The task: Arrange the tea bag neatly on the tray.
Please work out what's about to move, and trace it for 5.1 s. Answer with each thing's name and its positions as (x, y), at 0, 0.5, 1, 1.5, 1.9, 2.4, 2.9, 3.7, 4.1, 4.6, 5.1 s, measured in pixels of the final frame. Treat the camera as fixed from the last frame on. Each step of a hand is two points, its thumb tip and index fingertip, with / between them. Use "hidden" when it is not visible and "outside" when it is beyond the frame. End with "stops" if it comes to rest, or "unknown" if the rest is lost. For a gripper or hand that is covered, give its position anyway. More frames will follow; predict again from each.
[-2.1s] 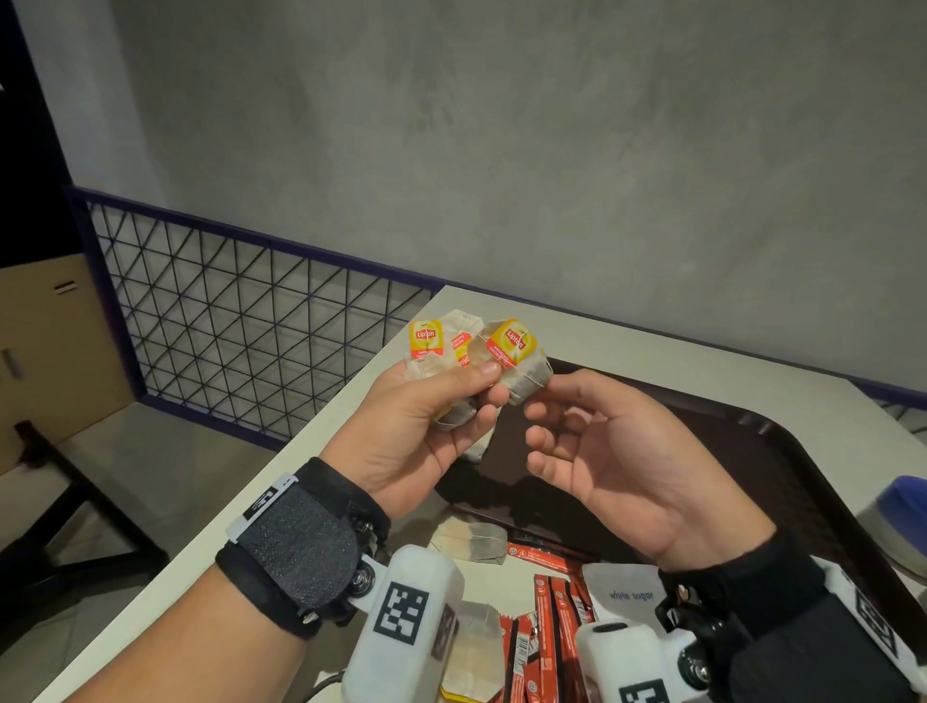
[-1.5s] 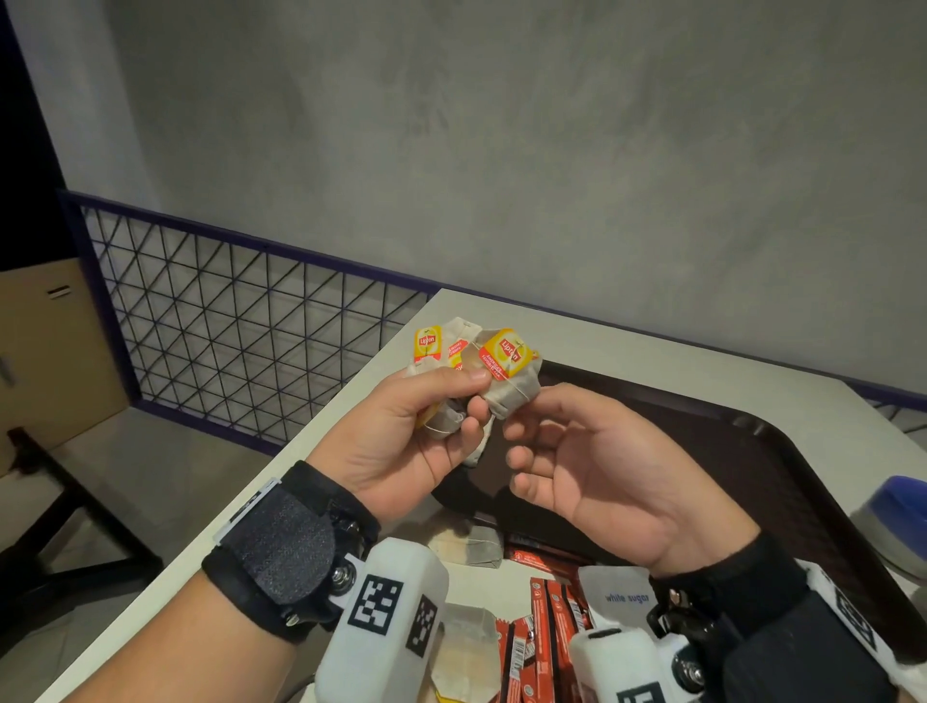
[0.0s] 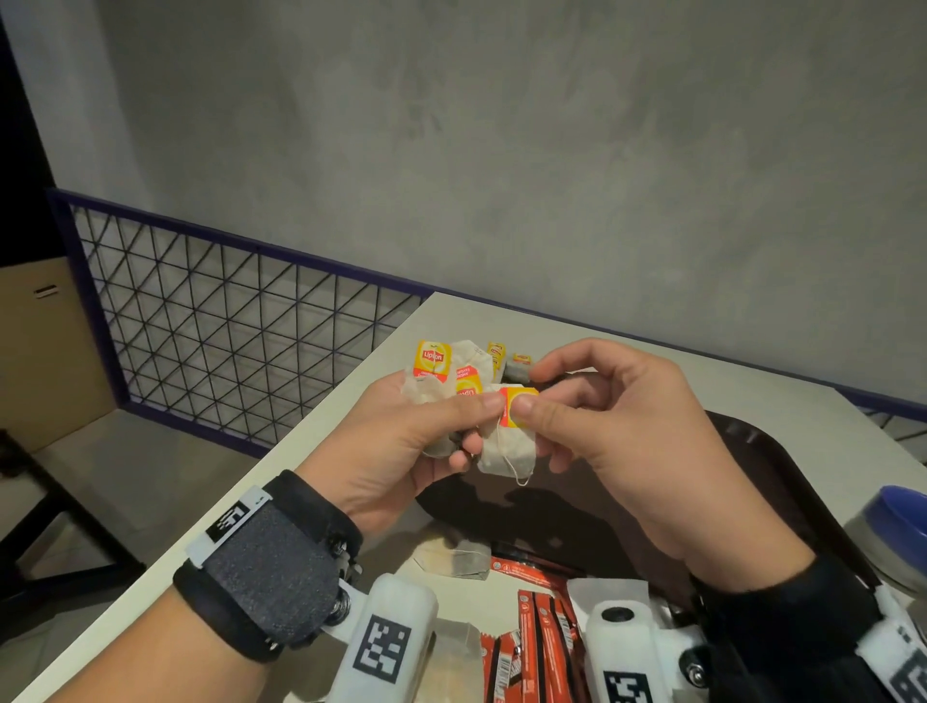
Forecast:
Lipton tea bag with yellow tag: (510, 432) (499, 416) (503, 416) (511, 445) (511, 435) (484, 392) (449, 349) (460, 367) (506, 446) (513, 457) (506, 439)
bunch of Lipton tea bags: (446, 381) (433, 374) (438, 375) (457, 390) (453, 384) (404, 353) (361, 333) (383, 337) (453, 384) (459, 393) (444, 377)
left hand: (505, 398)/(504, 389) (490, 391)/(493, 385) (489, 392)/(488, 386) (506, 416)/(513, 405) (506, 410)/(500, 399) (466, 367)/(459, 362) (420, 325)/(418, 319) (438, 339)/(435, 338) (506, 414)/(506, 404) (512, 432)/(506, 419) (495, 400)/(488, 393)
right hand: (520, 402)/(535, 383) (531, 417)/(515, 398) (525, 414)/(520, 396) (535, 395)/(531, 386) (525, 384)/(516, 402) (510, 405)/(506, 416) (492, 430)/(488, 440) (507, 432)/(501, 438) (531, 385)/(497, 392) (527, 397)/(508, 410) (520, 424)/(514, 405)

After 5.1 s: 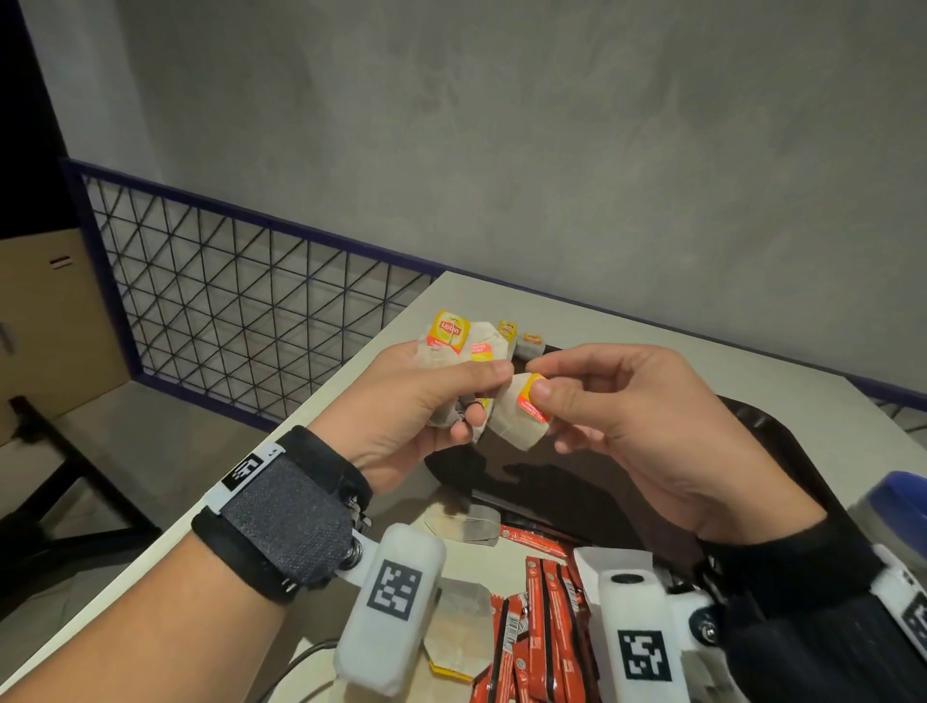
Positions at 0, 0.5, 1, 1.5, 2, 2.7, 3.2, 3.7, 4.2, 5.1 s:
Lipton tea bag with yellow tag: (520, 410) (537, 395) (536, 396) (535, 400) (538, 406) (534, 411) (541, 397) (531, 395) (567, 304) (528, 346)
bunch of Lipton tea bags: (461, 348) (453, 337) (479, 355) (476, 354) (477, 360) (470, 360) (453, 338) (465, 341) (390, 348) (425, 360)
left hand: (511, 371)/(503, 366) (508, 372)/(498, 366) (533, 401)/(520, 364) (526, 403)/(518, 384) (529, 405)/(522, 389) (528, 403)/(521, 389) (513, 362)/(519, 357) (520, 375)/(518, 364) (414, 301)/(427, 330) (441, 359)/(453, 357)
right hand: (535, 396)/(528, 377) (555, 362)/(545, 369) (542, 366)/(542, 360) (535, 369)/(547, 357) (527, 376)/(545, 355) (525, 379)/(543, 355) (559, 364)/(555, 336) (536, 360)/(533, 361) (569, 309)/(579, 303) (543, 349)/(544, 345)

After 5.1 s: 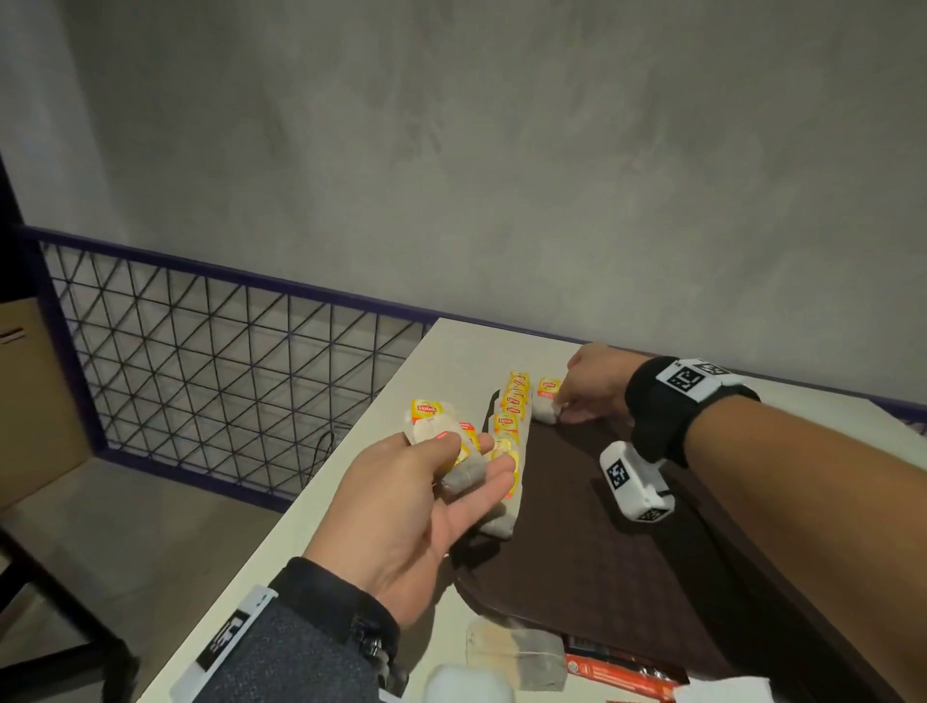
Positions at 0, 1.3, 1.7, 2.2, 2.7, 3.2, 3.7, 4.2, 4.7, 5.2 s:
Lipton tea bag with yellow tag: (547, 400) hidden (596, 423) stops
Lipton tea bag with yellow tag: hidden (547, 459) (637, 522) (617, 533) (558, 465) (534, 430) (599, 502) (623, 479) (599, 465) (631, 518)
bunch of Lipton tea bags: (446, 442) (497, 459) (500, 479) (519, 480) (457, 442) (450, 428) (504, 458) (500, 452) (506, 460) (542, 487)
left hand: (467, 439)/(480, 435) (531, 411)/(566, 427) (541, 444)/(563, 438) (604, 484)/(598, 473) (541, 428)/(525, 416) (518, 398)/(513, 398) (590, 458)/(571, 445) (592, 442)/(583, 441) (610, 475)/(574, 462) (639, 508)/(633, 506)
right hand: (565, 403)/(563, 397) (574, 447)/(575, 454) (636, 493)/(634, 488) (618, 494)/(629, 501) (639, 490)/(645, 495) (623, 501)/(611, 508) (619, 490)/(597, 484) (632, 465)/(633, 463) (669, 441)/(662, 431) (679, 462)/(632, 414)

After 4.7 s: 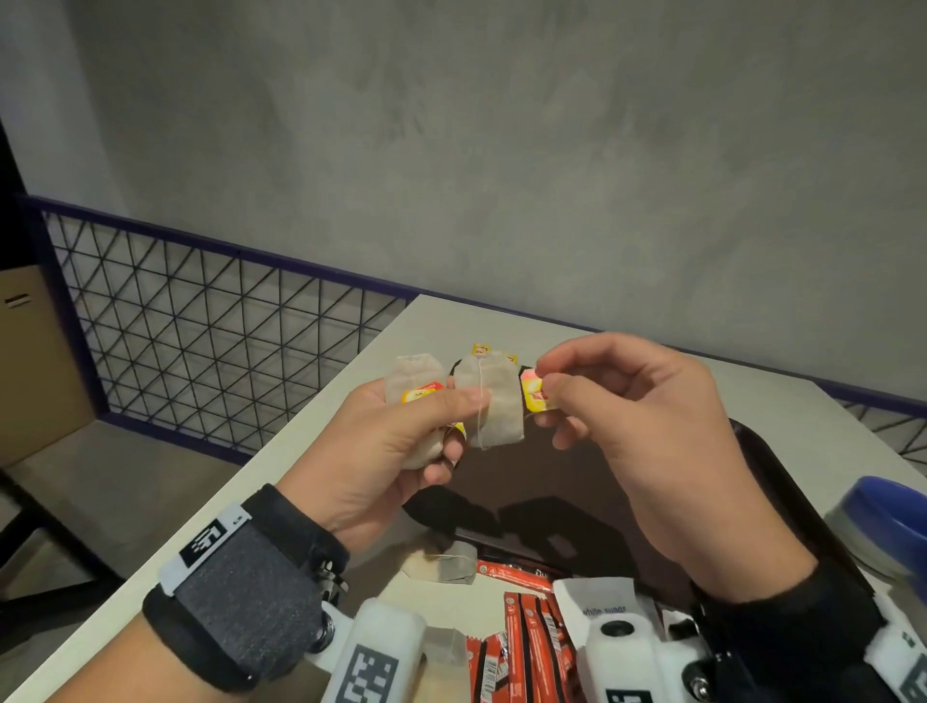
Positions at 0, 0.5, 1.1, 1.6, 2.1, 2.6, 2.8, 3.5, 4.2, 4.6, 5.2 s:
Lipton tea bag with yellow tag: (491, 400) (510, 439) (515, 464) (504, 461) (526, 446) (522, 423) (521, 430) (524, 446) (519, 461) (495, 420) (513, 373)
bunch of Lipton tea bags: (419, 394) (440, 412) (451, 424) (438, 415) (428, 401) (436, 401) (441, 405) (447, 414) (450, 413) (424, 392) (388, 428)
left hand: (496, 406)/(475, 399) (510, 428)/(508, 428) (518, 445)/(504, 446) (516, 431)/(503, 436) (504, 417)/(496, 412) (506, 421)/(497, 420) (513, 433)/(492, 423) (523, 444)/(514, 444) (514, 438)/(512, 427) (495, 412)/(483, 399) (416, 364)/(404, 390)
right hand: (548, 384)/(538, 374) (550, 398)/(528, 365) (529, 411)/(523, 363) (531, 436)/(526, 396) (541, 427)/(548, 415) (535, 405)/(546, 354) (525, 410)/(540, 365) (529, 422)/(543, 382) (526, 443)/(535, 390) (517, 405)/(525, 415) (528, 367)/(530, 363)

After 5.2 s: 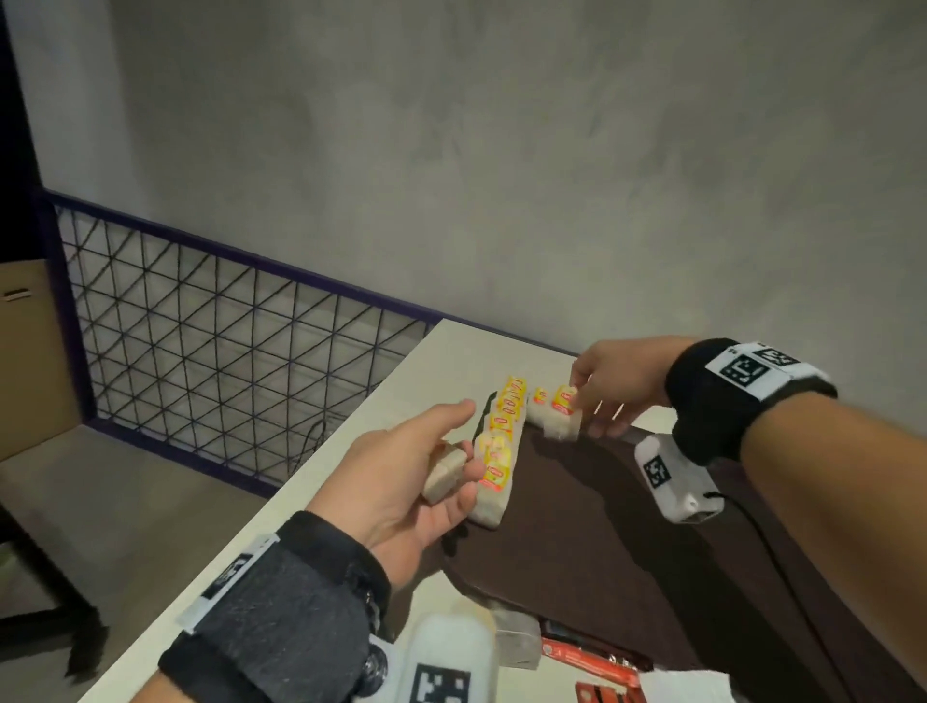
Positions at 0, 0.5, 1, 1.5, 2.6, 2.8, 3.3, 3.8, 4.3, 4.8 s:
Lipton tea bag with yellow tag: hidden hidden hidden (576, 512) (586, 507) (590, 526) (622, 514) (615, 492) (604, 504) (611, 502)
bunch of Lipton tea bags: (445, 473) (451, 458) (473, 438) (547, 457) (533, 448) (531, 456) (540, 485) (537, 489) (542, 479) (543, 487)
left hand: (481, 401)/(464, 429) (462, 412)/(465, 420) (488, 434)/(503, 429) (596, 487)/(608, 474) (579, 461)/(595, 460) (573, 465)/(592, 467) (565, 449)/(613, 460) (588, 455)/(610, 459) (611, 508)/(619, 489) (614, 501)/(617, 490)
right hand: (578, 408)/(579, 403) (556, 406)/(569, 417) (574, 386)/(582, 382) (596, 483)/(593, 471) (616, 482)/(618, 490) (612, 499)/(616, 503) (651, 484)/(634, 454) (632, 454)/(631, 440) (608, 466)/(603, 459) (616, 464)/(613, 460)

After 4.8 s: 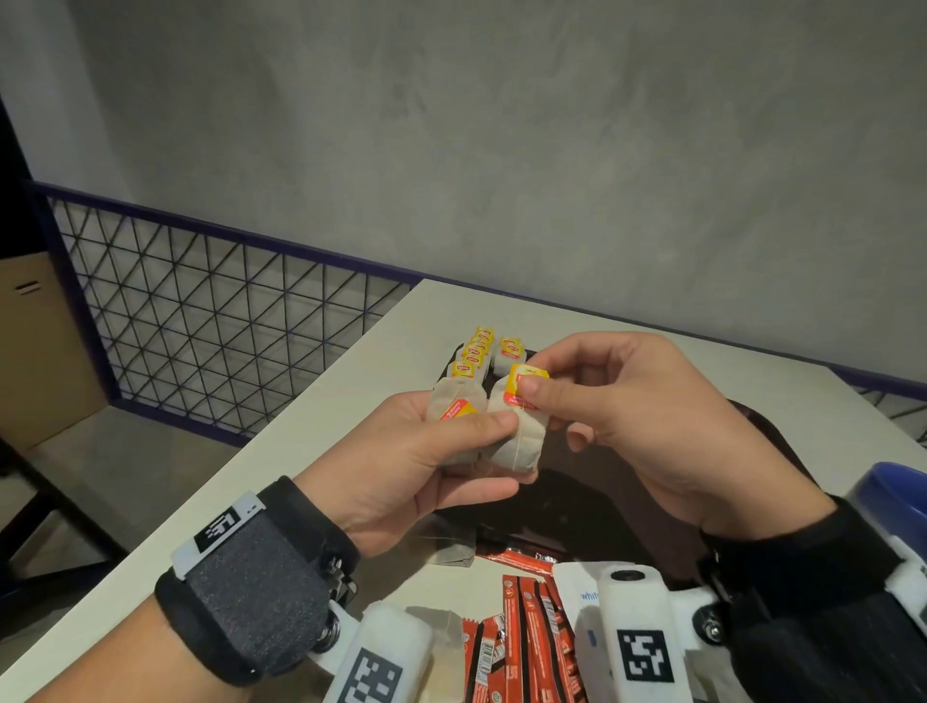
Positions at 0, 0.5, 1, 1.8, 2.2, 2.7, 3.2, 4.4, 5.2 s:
Lipton tea bag with yellow tag: (517, 420) (523, 424) (523, 430) (528, 440) (522, 431) (530, 407) (516, 365) stops
bunch of Lipton tea bags: (458, 412) (455, 413) (457, 416) (460, 419) (458, 421) (441, 403) (373, 388) (413, 371) (723, 288)
left hand: (512, 418)/(529, 412) (508, 415)/(525, 411) (510, 420)/(524, 417) (508, 425)/(526, 424) (510, 416)/(520, 411) (488, 391)/(500, 390) (386, 349)/(405, 351) (425, 336)/(441, 327) (757, 238)/(739, 262)
right hand: (519, 387)/(522, 385) (515, 401)/(520, 385) (527, 390)/(515, 405) (515, 406)/(516, 410) (514, 396)/(511, 404) (541, 401)/(540, 407) (526, 363)/(526, 359) (541, 329)/(513, 334) (715, 313)/(712, 284)

